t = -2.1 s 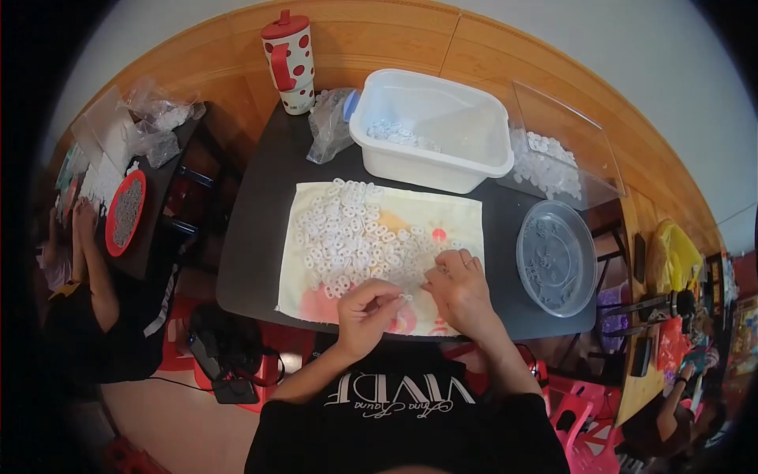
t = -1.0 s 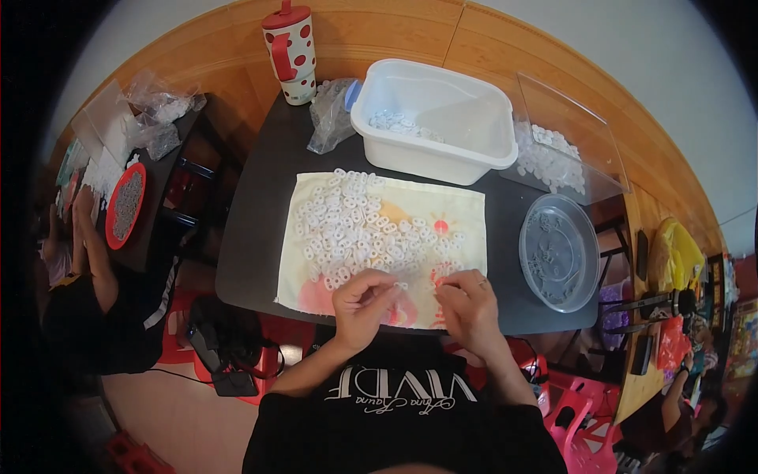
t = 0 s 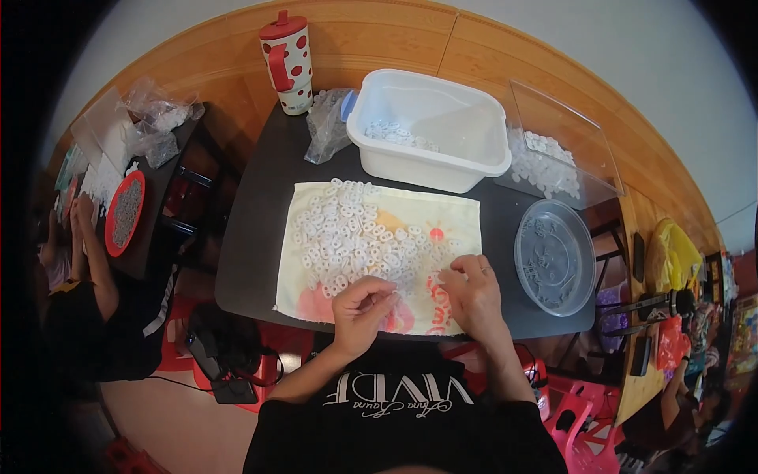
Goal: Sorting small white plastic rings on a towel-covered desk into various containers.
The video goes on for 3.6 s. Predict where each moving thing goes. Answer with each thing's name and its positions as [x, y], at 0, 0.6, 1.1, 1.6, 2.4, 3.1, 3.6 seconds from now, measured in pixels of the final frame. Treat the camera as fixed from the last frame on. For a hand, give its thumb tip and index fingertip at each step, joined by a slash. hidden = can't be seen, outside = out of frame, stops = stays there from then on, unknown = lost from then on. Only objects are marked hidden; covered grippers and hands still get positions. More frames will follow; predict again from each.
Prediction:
small white plastic insert: [398, 293] [414, 301] [410, 302] [411, 301] hidden hidden hidden
white plastic ring: hidden [419, 288] [413, 293] [414, 300] hidden hidden [573, 136]
left hand: [394, 301]/[392, 288] [409, 308]/[411, 287] [409, 307]/[411, 287] [407, 307]/[410, 288] [399, 315]/[407, 307] [396, 316]/[407, 304] [403, 312]/[411, 298]
right hand: [447, 287]/[445, 276] [425, 291]/[420, 282] [420, 295]/[417, 289] [421, 304]/[418, 295] [423, 316]/[416, 310] [422, 319]/[415, 312] [581, 151]/[583, 153]

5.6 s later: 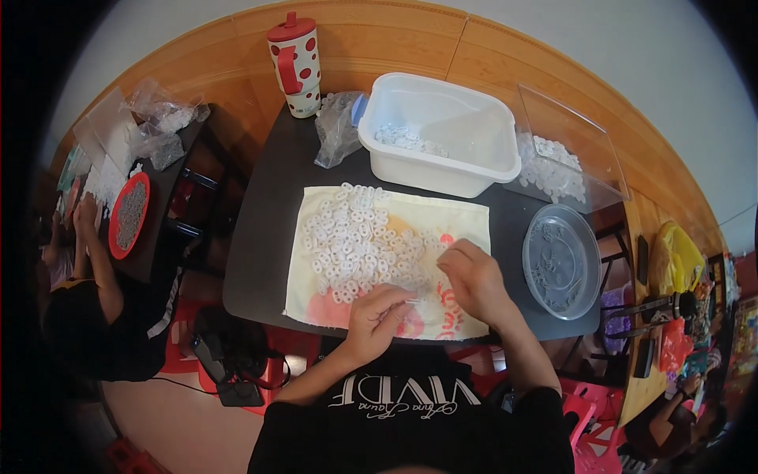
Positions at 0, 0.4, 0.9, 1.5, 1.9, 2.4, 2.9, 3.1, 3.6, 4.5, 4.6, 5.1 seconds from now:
left hand: [406, 309]/[412, 295] [398, 313]/[402, 301] [397, 312]/[407, 293] [420, 318]/[426, 310] [411, 309]/[419, 303] [404, 299]/[413, 295] [407, 295]/[416, 288] [407, 296]/[416, 289] [411, 300]/[419, 287] [413, 304]/[424, 295] [413, 304]/[424, 296] [395, 299]/[402, 292]
right hand: [444, 269]/[440, 267] [470, 313]/[475, 315] [471, 317]/[471, 315] [435, 321]/[434, 314] [572, 262]/[572, 259] [574, 281]/[573, 277] [573, 276]/[571, 271] [561, 267]/[561, 265] [429, 303]/[433, 302] [425, 306]/[429, 300] [424, 308]/[429, 298] [439, 302]/[441, 294]

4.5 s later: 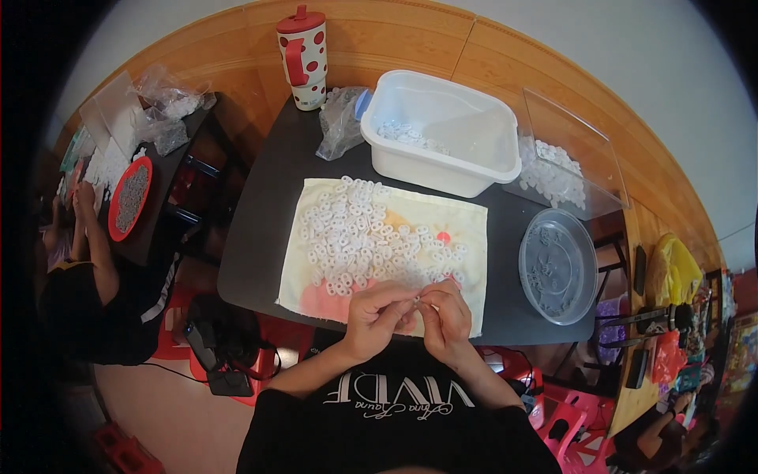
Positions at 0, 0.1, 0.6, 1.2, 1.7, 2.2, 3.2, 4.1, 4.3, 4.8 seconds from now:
small white plastic insert: [416, 300] [416, 300] [400, 293] [371, 285] [386, 285] [404, 295] [406, 302] hidden hidden hidden
white plastic ring: hidden hidden hidden hidden hidden [428, 292] [410, 296] hidden hidden hidden
left hand: [407, 300]/[420, 293] [408, 301]/[419, 293] [390, 294]/[397, 288] [364, 286]/[369, 275] [378, 289]/[383, 284] [394, 298]/[399, 285] [401, 308]/[409, 286] [393, 314]/[402, 304] [389, 320]/[402, 307] [389, 322]/[399, 313]
right hand: [420, 304]/[424, 298] [418, 306]/[424, 296] [434, 301]/[436, 292] [403, 307]/[402, 299] [444, 298]/[442, 292] [434, 296]/[435, 289] [420, 299]/[420, 294] [416, 316]/[412, 311] [415, 320]/[410, 315] [414, 330]/[406, 319]

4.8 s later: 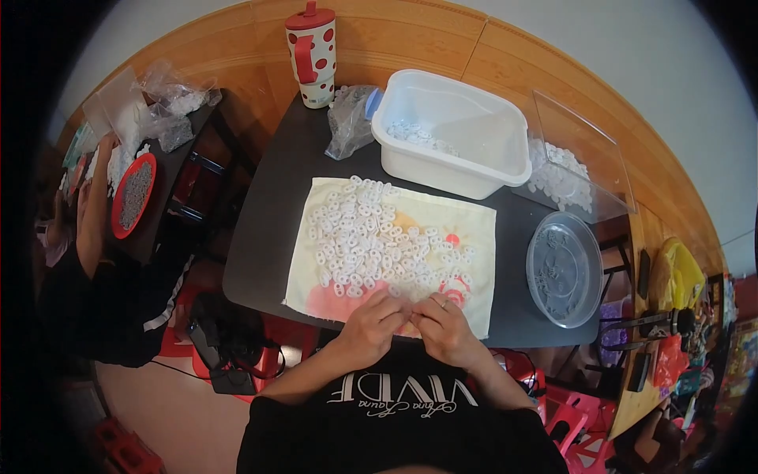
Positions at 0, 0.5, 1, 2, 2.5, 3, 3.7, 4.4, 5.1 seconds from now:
left hand: [396, 324]/[407, 314] [392, 328]/[404, 322] [394, 323]/[407, 313] [380, 301]/[389, 291] [393, 297]/[402, 285] [398, 297]/[406, 290] [401, 299]/[408, 291] [405, 305]/[410, 295] [408, 302]/[413, 291]
right hand: [422, 332]/[414, 320] [419, 335]/[417, 328] [419, 332]/[416, 327] [418, 288]/[415, 278] [436, 284]/[434, 273] [450, 292]/[448, 281] [561, 274]/[561, 267] [558, 256]/[553, 249] [557, 257]/[558, 250]

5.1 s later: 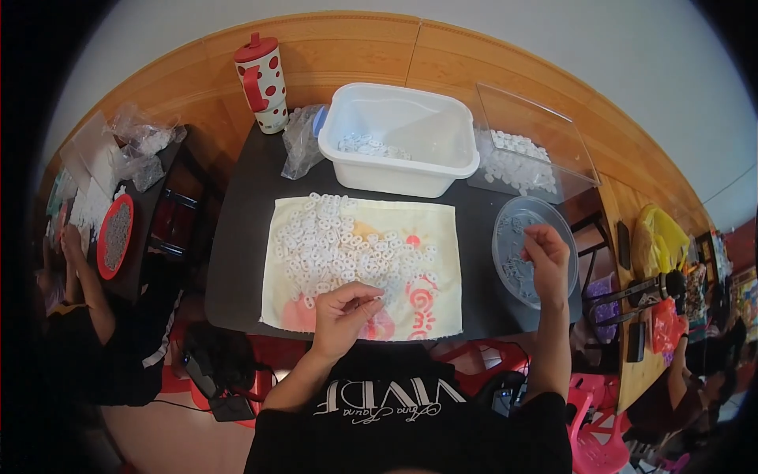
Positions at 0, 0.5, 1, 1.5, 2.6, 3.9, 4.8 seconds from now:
small white plastic insert: [379, 297] [392, 299] [393, 300] [392, 299] hidden [336, 293] [359, 297]
left hand: [378, 305]/[380, 294] [390, 308]/[392, 296] [390, 308]/[392, 296] [387, 303]/[390, 298] [382, 312]/[384, 303] [339, 299]/[336, 288] [359, 304]/[359, 288]
right hand: [524, 241]/[523, 234] [405, 292]/[402, 286] [402, 294]/[402, 289] [395, 297]/[395, 294] [395, 303]/[389, 294] [565, 203]/[563, 202] [430, 263]/[424, 255]

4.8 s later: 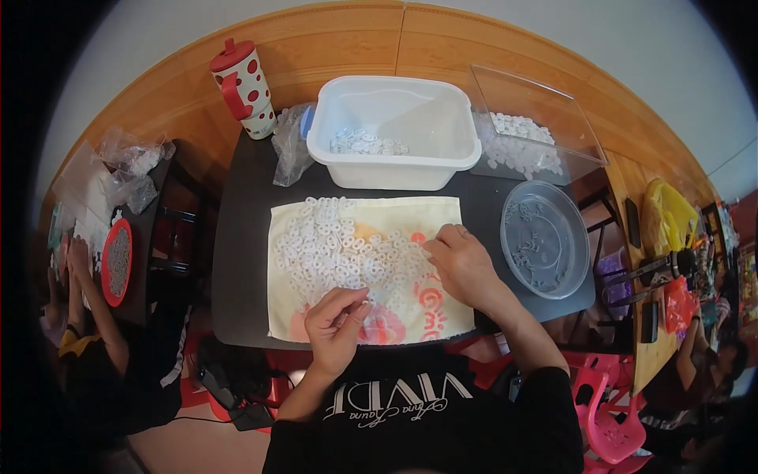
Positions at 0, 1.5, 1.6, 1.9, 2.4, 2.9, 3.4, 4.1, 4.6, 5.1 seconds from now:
small white plastic insert: [366, 302] [384, 305] [384, 305] [392, 304] [405, 308] [399, 306] [403, 306] [406, 314] stops
left hand: [367, 309]/[365, 294] [385, 315]/[385, 296] [384, 315]/[384, 297] [390, 313]/[390, 296] [401, 319]/[402, 301] [398, 314]/[398, 296] [399, 315]/[400, 297] stops
right hand: [437, 259]/[430, 251] [431, 279]/[428, 272] [434, 283]/[431, 277] [460, 294]/[457, 293] [447, 291]/[448, 286] [464, 285]/[459, 282] [456, 284]/[457, 282] [418, 305]/[413, 298] [413, 314]/[408, 306] [413, 317]/[406, 310]

